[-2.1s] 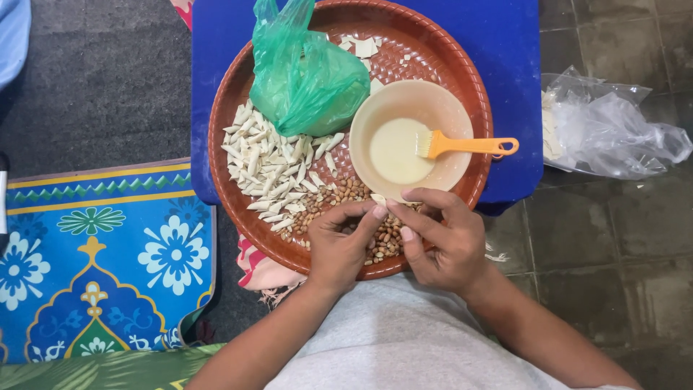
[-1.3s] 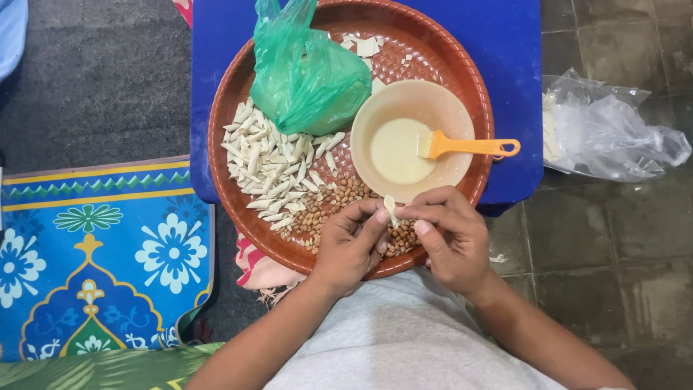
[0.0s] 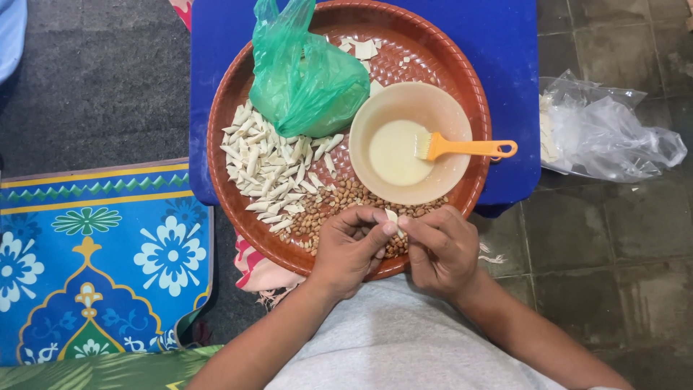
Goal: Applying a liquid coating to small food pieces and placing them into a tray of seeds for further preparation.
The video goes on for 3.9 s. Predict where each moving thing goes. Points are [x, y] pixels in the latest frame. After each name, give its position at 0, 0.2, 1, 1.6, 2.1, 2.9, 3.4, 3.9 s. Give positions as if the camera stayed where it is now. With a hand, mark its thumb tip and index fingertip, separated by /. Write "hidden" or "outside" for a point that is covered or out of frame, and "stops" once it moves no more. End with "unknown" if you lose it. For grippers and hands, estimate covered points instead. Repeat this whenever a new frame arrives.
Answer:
small rolled dough piece: [393, 219] [392, 221] [386, 208] [261, 165] [234, 145] hidden hidden hidden
green plastic bag: [307, 80] [307, 80] [307, 80] [307, 80] [307, 80] [307, 80] [307, 80] [328, 86]
left hand: [390, 222]/[385, 222] [393, 226]/[384, 225] [386, 220]/[387, 213] [264, 174]/[258, 162] [226, 157]/[228, 151] [221, 142]/[218, 129] [236, 97]/[268, 101] [296, 109]/[299, 75]
right hand: [411, 228]/[394, 218] [410, 230]/[394, 219] [411, 230]/[393, 211] [441, 239]/[438, 229] [427, 243]/[422, 236] [413, 246]/[408, 245] [400, 259]/[392, 258] [402, 256]/[395, 256]

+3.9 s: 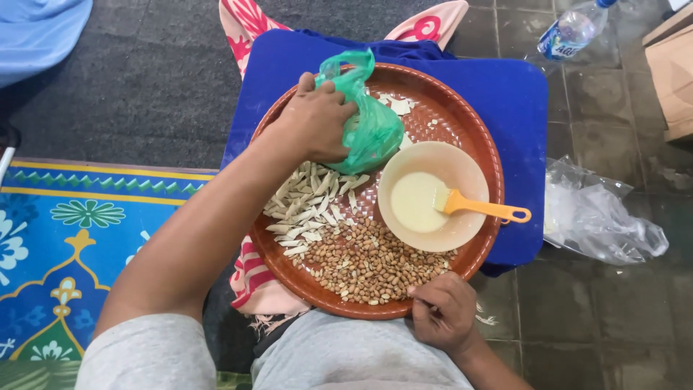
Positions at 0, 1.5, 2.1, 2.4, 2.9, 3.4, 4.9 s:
left hand: [338, 142]/[345, 114] [356, 114]/[357, 118] [364, 114]/[358, 119] [356, 114]/[358, 116] [333, 116]/[351, 113] [329, 113]/[351, 107] [342, 95]/[339, 99]

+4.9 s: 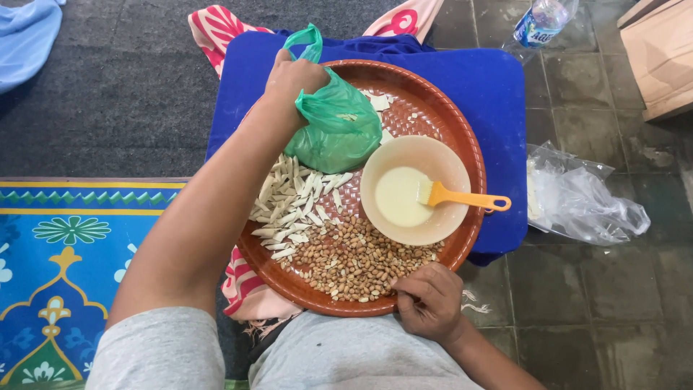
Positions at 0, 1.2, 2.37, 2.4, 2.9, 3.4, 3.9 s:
square dough wrapper: hidden [307, 176] [349, 233] [351, 233] [381, 249] [386, 250] [390, 246]
left hand: [317, 93]/[315, 97] [295, 180]/[294, 170] [339, 238]/[341, 229] [341, 238]/[343, 230] [374, 258]/[372, 247] [381, 260]/[380, 248] [380, 258]/[379, 239]
right hand: [401, 285]/[396, 284] [381, 278]/[377, 270] [376, 265]/[372, 260] [376, 264]/[372, 257] [387, 262]/[398, 250] [391, 261]/[397, 247] [393, 260]/[409, 233]

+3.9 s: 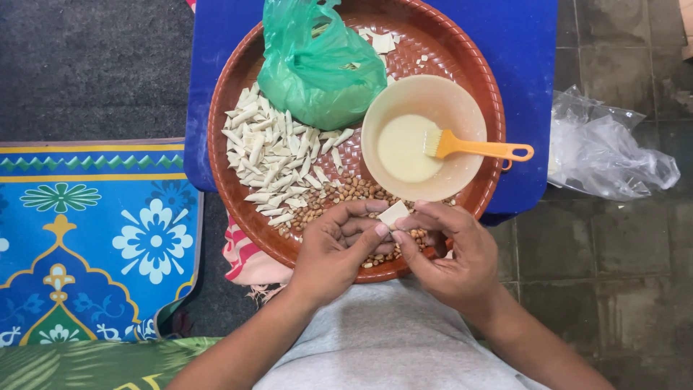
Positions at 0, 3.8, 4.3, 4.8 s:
square dough wrapper: [394, 214] [392, 157] [389, 135] [397, 140]
orange pastry brush: [476, 147] [476, 147] [456, 161] [480, 164]
left hand: [383, 228]/[382, 206] [383, 172]/[365, 140] [381, 146]/[359, 123] [388, 147]/[369, 125]
right hand: [398, 230]/[416, 201] [556, 153]/[590, 119] [458, 166]/[458, 157] [491, 171]/[478, 158]

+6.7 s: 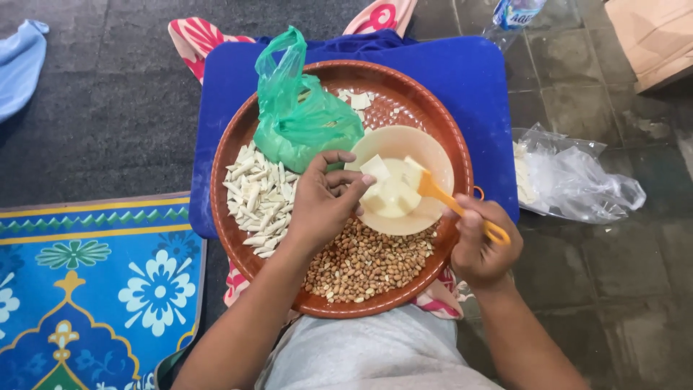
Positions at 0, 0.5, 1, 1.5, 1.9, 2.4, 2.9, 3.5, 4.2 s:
square dough wrapper: [375, 169] [375, 169] [377, 174] [379, 173] [380, 180] [386, 189] [393, 200] stops
orange pastry brush: [453, 202] [455, 187] [425, 190] [443, 192] [449, 198] [443, 200] [442, 205] [446, 204] [447, 202]
left hand: [367, 180]/[351, 162] [370, 182]/[352, 170] [373, 185]/[354, 174] [375, 185]/[354, 172] [374, 191]/[355, 178] [383, 199]/[363, 182] [387, 205]/[367, 187] [385, 206]/[365, 191] [386, 207]/[366, 193]
right hand: [472, 212]/[459, 199] [471, 200]/[460, 186] [446, 195]/[432, 187] [466, 199]/[453, 190] [474, 203]/[459, 195] [467, 205]/[454, 195] [473, 214]/[453, 204] [476, 212]/[458, 203] [481, 209]/[463, 201]

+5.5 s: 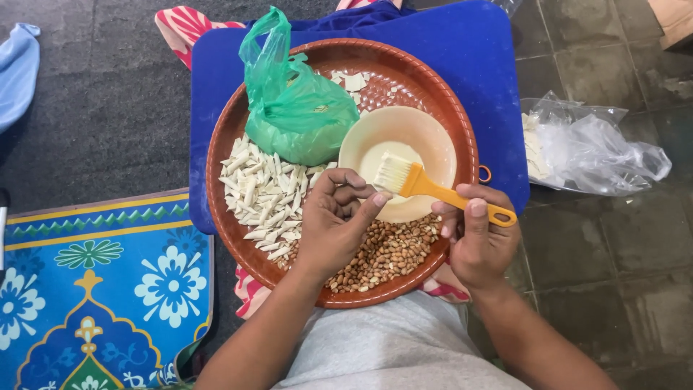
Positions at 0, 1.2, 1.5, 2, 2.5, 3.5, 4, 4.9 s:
square dough wrapper: [384, 188] [391, 187] [384, 186] [386, 194] [399, 202] [401, 204] stops
orange pastry brush: [445, 195] [458, 180] [454, 164] [447, 160] stops
left hand: [380, 195]/[359, 185] [382, 199]/[359, 185] [378, 199]/[356, 187] [377, 204]/[355, 192] [393, 215]/[370, 199] [392, 223]/[373, 195] [395, 223]/[374, 197] [390, 226]/[375, 199]
right hand: [481, 201]/[463, 191] [497, 183]/[475, 172] [478, 157]/[465, 152] [463, 161]/[494, 147] [402, 216]/[403, 208] [413, 214]/[411, 215] [408, 215]/[411, 214] [407, 215]/[414, 209]

